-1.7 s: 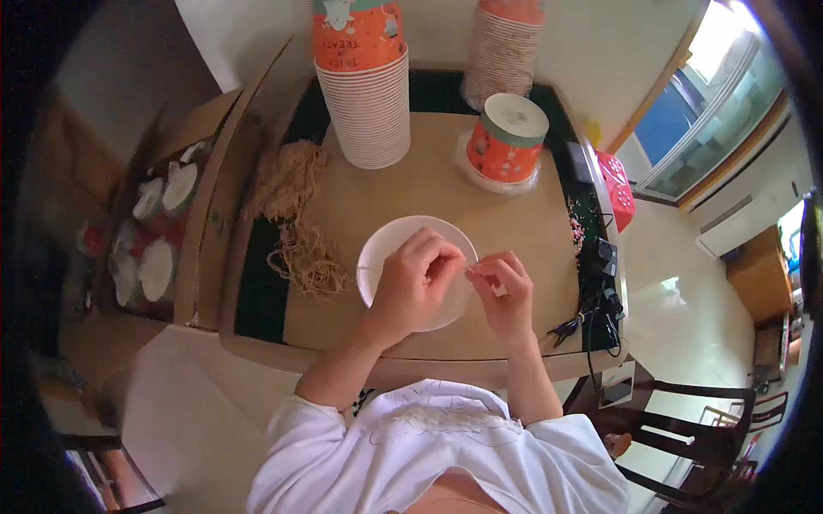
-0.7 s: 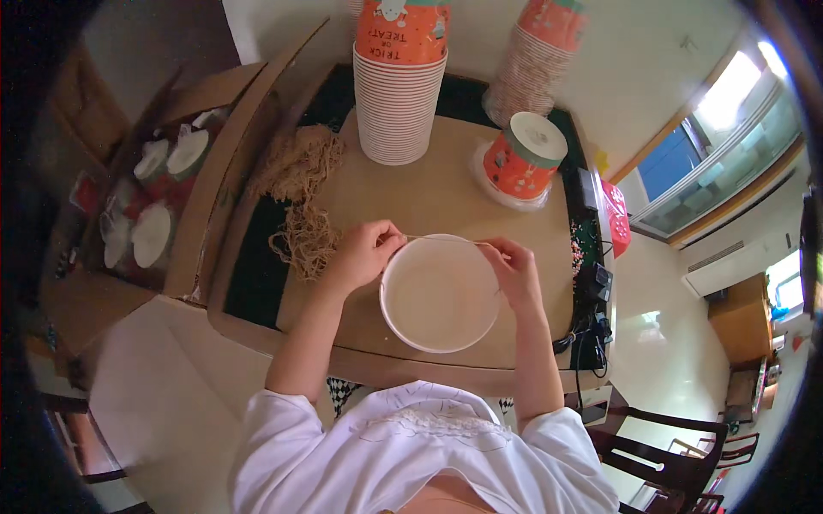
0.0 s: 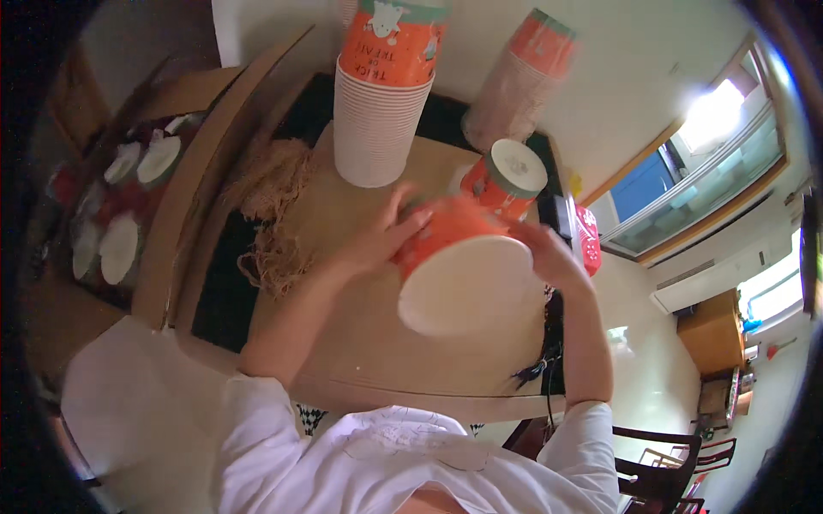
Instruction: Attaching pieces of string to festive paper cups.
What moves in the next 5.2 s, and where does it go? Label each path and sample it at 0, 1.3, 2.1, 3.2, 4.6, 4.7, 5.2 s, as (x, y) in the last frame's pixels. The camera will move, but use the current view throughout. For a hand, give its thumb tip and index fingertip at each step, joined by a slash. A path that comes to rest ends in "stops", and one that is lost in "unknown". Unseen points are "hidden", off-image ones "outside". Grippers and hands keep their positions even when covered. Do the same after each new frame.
orange festive paper cup: (463, 265) (499, 170) stops
orange festive paper cup: (392, 41) (392, 41) (392, 10) hidden (389, 219) stops
orange festive paper cup: hidden hidden (384, 65) hidden (482, 236) stops
orange festive paper cup: hidden hidden (382, 74) hidden (510, 221) (507, 225) (369, 324)
orange festive paper cup: hidden hidden (380, 87) (457, 240) (559, 209) (566, 210) (423, 329)
left hand: (424, 222)/(410, 197) (460, 186)/(471, 154) (361, 37)/(342, 28) (373, 288)/(311, 189) (329, 326)/(312, 296) (325, 328)/(308, 299) (328, 354)/(328, 349)
right hand: (502, 247)/(489, 218) (560, 205)/(565, 180) (421, 101)/(437, 57) (505, 166)/(509, 155) (600, 189)/(601, 189) (607, 189)/(607, 188) (467, 272)/(473, 274)

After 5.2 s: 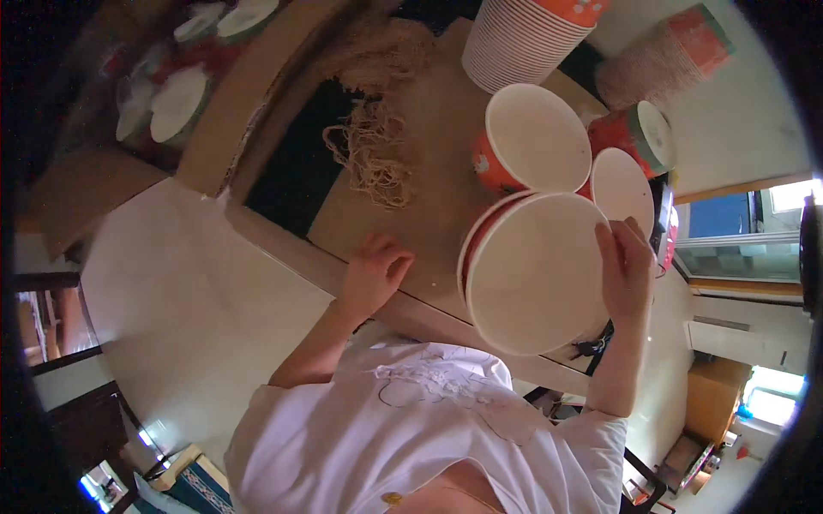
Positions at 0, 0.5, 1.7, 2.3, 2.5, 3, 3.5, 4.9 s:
orange festive paper cup: (473, 244) (505, 252) stops
orange festive paper cup: (540, 272) (612, 296) (647, 335) stops
piece of twine: hidden hidden (514, 63) (498, 213) (487, 210) (479, 201) (605, 282) (611, 348)
left hand: (407, 261)/(409, 256) (407, 202)/(407, 195) (495, 62)/(489, 57) (485, 217)/(484, 212) (472, 213)/(471, 208) (459, 213)/(466, 206) (387, 133)/(389, 121) (603, 357)/(627, 345)
right hand: (601, 229)/(602, 233) (666, 309)/(676, 292) (645, 309)/(643, 300) (506, 225)/(498, 209) (504, 219)/(497, 210) (489, 213)/(481, 209) (713, 400)/(717, 390) (599, 348)/(603, 344)

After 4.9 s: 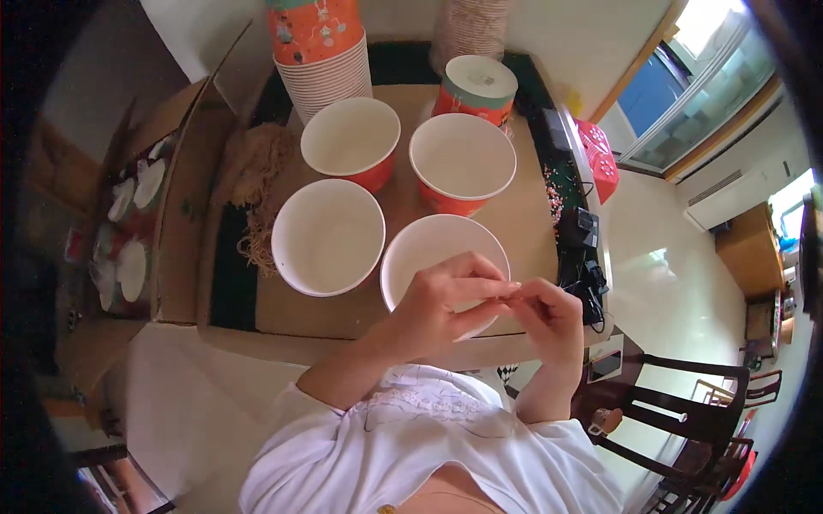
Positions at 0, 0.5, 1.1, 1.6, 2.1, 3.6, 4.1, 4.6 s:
orange festive paper cup: (444, 270) (444, 270) (444, 270) (473, 260) (467, 264) (448, 260) stops
piece of twine: (512, 293) (543, 256) (578, 297) (533, 262) (545, 265) (494, 245) (526, 251) (512, 335)
left hand: (501, 307)/(515, 283) (533, 267)/(528, 256) (566, 304)/(569, 289) (491, 305)/(490, 277) (470, 300)/(477, 275) (484, 261)/(490, 245) (501, 261)/(502, 272) (484, 332)/(479, 326)
right hand: (507, 300)/(508, 294) (536, 268)/(546, 266) (579, 298)/(588, 299) (502, 280)/(503, 276) (491, 290)/(502, 286) (499, 262)/(500, 259) (552, 246)/(553, 236) (519, 377)/(509, 365)

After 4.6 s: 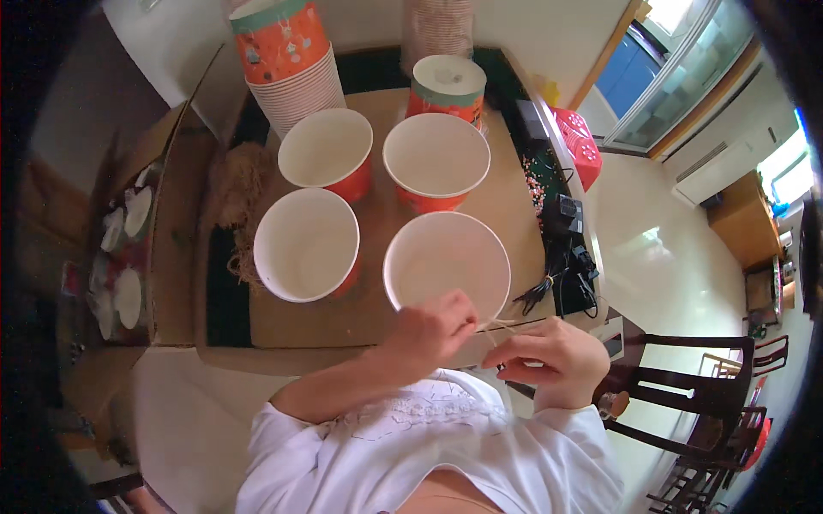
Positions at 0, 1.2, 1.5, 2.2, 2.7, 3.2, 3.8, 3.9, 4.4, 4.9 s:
piece of twine: (499, 329) (453, 272) (458, 271) (472, 282) (471, 277) (470, 286) (468, 294) (469, 294) (462, 293) (458, 293)
left hand: (472, 328)/(466, 323) (459, 287)/(461, 301) (457, 272)/(470, 292) (448, 282)/(458, 256) (460, 304)/(457, 289) (457, 316)/(451, 308) (459, 309)/(456, 309) (456, 307)/(457, 306) (454, 312)/(455, 303) (454, 283)/(454, 296)
right hand: (508, 370)/(496, 359) (481, 273)/(477, 264) (463, 285)/(463, 271) (481, 277)/(485, 272) (480, 286)/(483, 277) (476, 282)/(482, 278) (474, 291)/(480, 283) (474, 290)/(480, 282) (468, 295)/(472, 289) (457, 303)/(464, 293)

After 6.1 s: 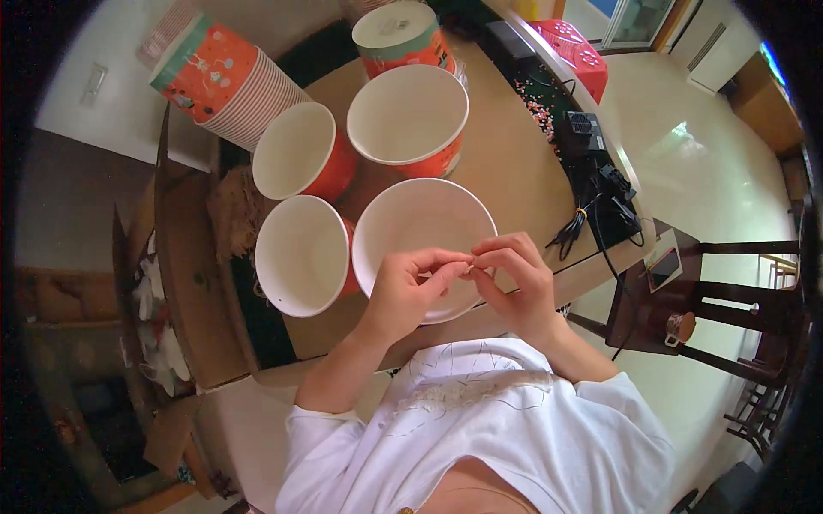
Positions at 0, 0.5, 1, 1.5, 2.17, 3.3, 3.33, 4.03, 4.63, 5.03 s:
orange festive paper cup: (424, 249) (424, 249) (424, 249) (424, 249) (424, 249) (424, 249) (424, 249) (424, 249) (450, 232) (458, 235)
piece of twine: (468, 267) (466, 268) (465, 267) (464, 263) (456, 262) (486, 277) (487, 278) (483, 260) (503, 250) (518, 264)
left hand: (458, 267)/(467, 262) (456, 271)/(460, 265) (450, 268)/(455, 263) (453, 262)/(456, 260) (441, 252)/(442, 252) (472, 275)/(469, 274) (472, 275)/(469, 273) (468, 229)/(467, 217) (466, 304)/(467, 298) (472, 310)/(472, 304)
right hand: (478, 275)/(481, 266) (471, 278)/(478, 266) (473, 275)/(476, 266) (470, 270)/(474, 267) (469, 273)/(474, 271) (487, 285)/(497, 278) (487, 286)/(497, 278) (478, 286)/(477, 284) (510, 234)/(491, 252) (554, 212)/(526, 221)

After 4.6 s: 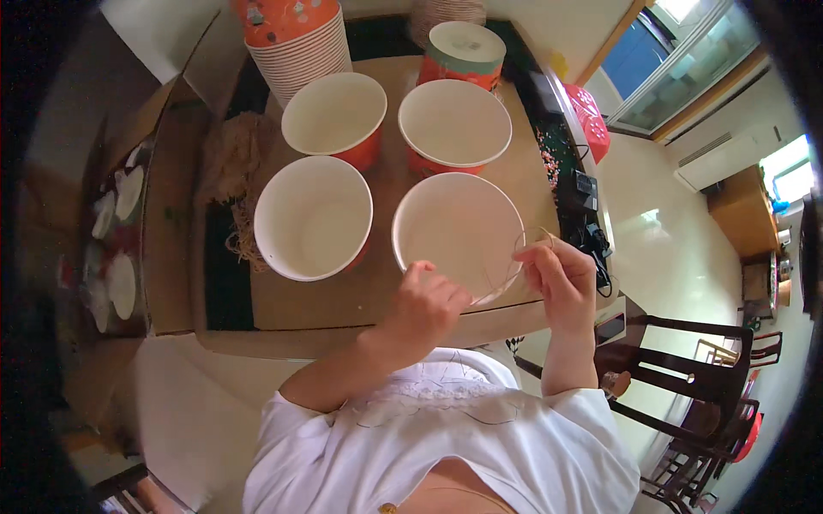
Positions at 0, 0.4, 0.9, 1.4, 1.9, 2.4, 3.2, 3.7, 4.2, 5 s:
orange festive paper cup: (458, 239) (463, 244) (474, 257) (478, 274) (451, 227) (451, 227) (452, 228) (456, 231) (428, 239) (438, 220)
piece of twine: (514, 263) (524, 278) (543, 271) (564, 226) (521, 274) (403, 228) (412, 233) (416, 235) (461, 259) (410, 244)
left hand: (460, 307)/(462, 302) (463, 314)/(465, 308) (478, 324)/(470, 320) (411, 288)/(418, 275) (482, 301)/(488, 278) (493, 291)/(493, 287) (452, 268)/(454, 258) (453, 273)/(454, 265) (459, 266)/(459, 263) (471, 261)/(474, 256)
right hand: (534, 249)/(512, 261) (572, 241)/(546, 243) (618, 203)/(592, 202) (630, 157)/(615, 160) (597, 224)/(572, 240) (537, 280)/(535, 242) (474, 276)/(481, 246) (476, 283)/(479, 251) (471, 275)/(482, 247) (484, 255)/(483, 252)

